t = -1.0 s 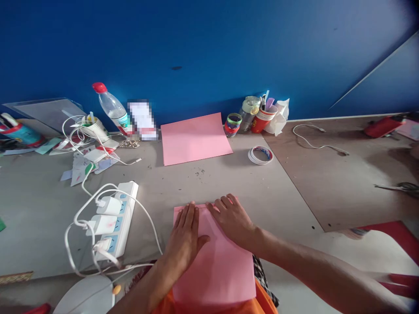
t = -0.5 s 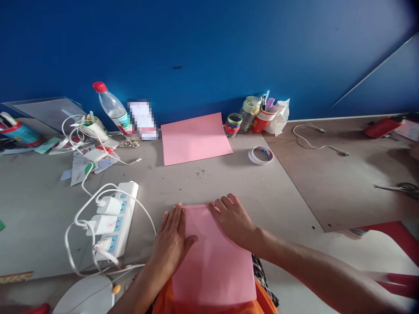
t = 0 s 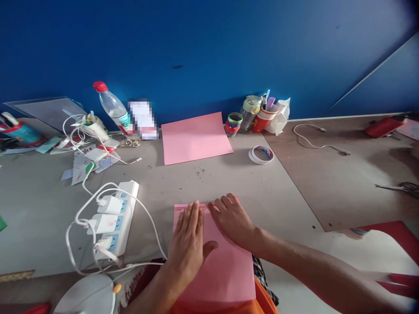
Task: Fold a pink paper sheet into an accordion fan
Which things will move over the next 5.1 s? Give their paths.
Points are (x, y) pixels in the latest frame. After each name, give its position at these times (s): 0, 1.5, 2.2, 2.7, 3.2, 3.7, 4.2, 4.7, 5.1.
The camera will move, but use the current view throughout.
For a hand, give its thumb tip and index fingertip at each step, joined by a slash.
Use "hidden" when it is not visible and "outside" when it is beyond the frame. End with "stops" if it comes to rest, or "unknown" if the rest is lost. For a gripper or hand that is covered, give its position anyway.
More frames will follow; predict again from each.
pink paper sheet with folded edge: (213, 253) (211, 251) (212, 252) (209, 238) (211, 240) (208, 244) (213, 244) (201, 161) (202, 192)
left hand: (215, 240)/(201, 209) (217, 238)/(205, 208) (213, 231)/(208, 209) (196, 202)/(200, 200) (191, 204)/(194, 208) (188, 206)/(196, 208) (189, 210)/(198, 208) (177, 145)/(184, 145) (190, 225)/(198, 221)
right hand: (216, 215)/(208, 204) (244, 212)/(235, 202) (231, 200)/(224, 200) (227, 200)/(225, 202) (229, 200)/(226, 202) (231, 201)/(227, 205) (232, 198)/(228, 204) (230, 131)/(224, 136) (228, 222)/(222, 221)

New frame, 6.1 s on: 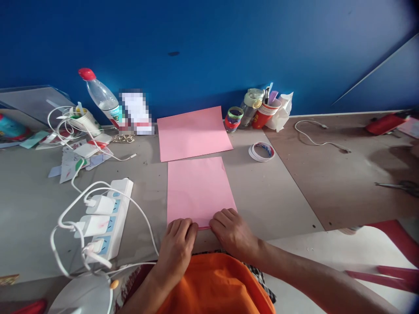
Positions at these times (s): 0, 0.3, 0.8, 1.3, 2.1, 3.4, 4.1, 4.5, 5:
left hand: (191, 230)/(198, 227) (192, 230)/(198, 227) (191, 229)/(197, 229) (191, 223)/(195, 226) (193, 220)/(195, 224) (192, 220)/(194, 219) (193, 219)/(194, 225) stops
right hand: (214, 227)/(215, 231) (213, 227)/(214, 231) (213, 224)/(213, 229) (210, 222)/(210, 222) (211, 220)/(210, 221) (214, 220)/(210, 221) (215, 223)/(213, 224) stops

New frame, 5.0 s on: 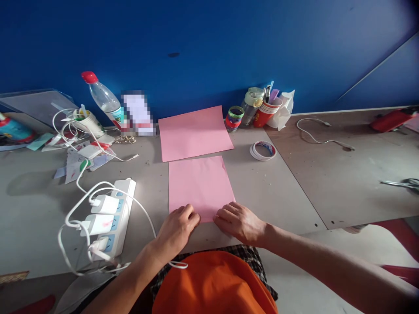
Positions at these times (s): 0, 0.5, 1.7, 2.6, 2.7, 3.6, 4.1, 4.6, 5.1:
pink paper sheet with folded edge: (200, 188) (200, 188) (201, 188) (201, 189) (202, 190) (202, 188) (202, 188) (221, 291) (201, 248)
left hand: (195, 219)/(195, 224) (193, 219)/(195, 226) (186, 227)/(193, 225) (164, 234)/(176, 226) (164, 234)/(174, 226) (191, 223)/(197, 220) (190, 224)/(193, 225) (183, 286)/(185, 300) (185, 202)/(185, 207)
right hand: (222, 222)/(216, 221) (226, 220)/(223, 220) (245, 221)/(236, 218) (245, 221)/(236, 218) (245, 221)/(236, 218) (237, 217)/(232, 213) (232, 213)/(234, 219) (275, 270)/(274, 289) (226, 204)/(223, 205)

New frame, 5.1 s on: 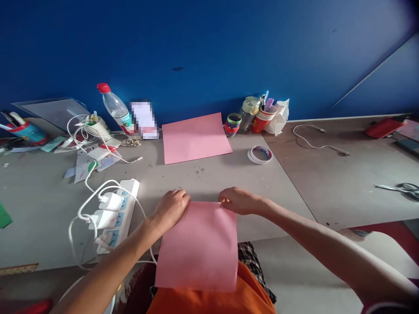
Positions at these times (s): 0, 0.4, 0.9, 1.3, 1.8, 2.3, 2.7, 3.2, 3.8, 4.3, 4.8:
left hand: (185, 201)/(185, 207) (189, 199)/(189, 204) (189, 200)/(190, 205) (186, 203)/(190, 210) (185, 210)/(193, 208) (182, 215)/(193, 206) (177, 218)/(189, 207) (174, 219)/(185, 207) (200, 219)/(198, 202) stops
right hand: (223, 204)/(221, 205) (218, 199)/(217, 200) (218, 200)/(216, 201) (218, 204)/(216, 208) (222, 209)/(220, 212) (225, 209)/(220, 211) (235, 208)/(226, 210) (235, 209)/(225, 208) (233, 209)/(225, 208) (259, 212)/(246, 210) (247, 214)/(234, 209)

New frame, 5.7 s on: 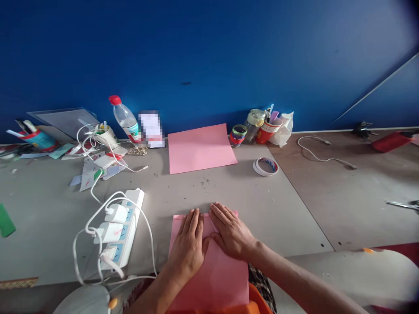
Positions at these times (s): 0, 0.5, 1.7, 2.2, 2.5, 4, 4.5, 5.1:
pink paper sheet with folded edge: (209, 261) (208, 257) (205, 236) (207, 231) (205, 238) (205, 234) (205, 221) (206, 234)
right hand: (213, 234)/(208, 212) (213, 232)/(206, 214) (214, 232)/(207, 212) (214, 227)/(206, 209) (215, 233)/(206, 213) (213, 231)/(206, 212) (215, 221)/(206, 212) (213, 231)/(206, 212)

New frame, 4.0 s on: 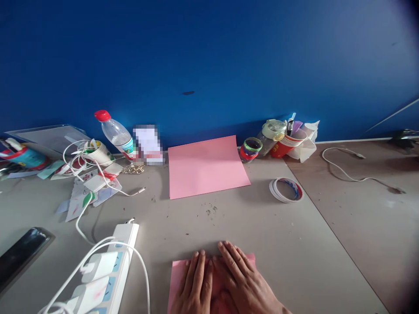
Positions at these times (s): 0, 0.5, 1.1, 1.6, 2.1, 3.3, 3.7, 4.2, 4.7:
pink paper sheet with folded edge: (213, 293) (213, 268) (214, 293) outside outside (218, 272) (216, 196) (214, 220) (216, 220)
right hand: (224, 287)/(215, 258) (226, 266)/(214, 256) (224, 287)/(215, 258) (230, 269)/(224, 264) (230, 252)/(227, 251) (231, 228)/(227, 237) (235, 183)/(226, 184) (243, 252)/(236, 253) (243, 257)/(241, 259)

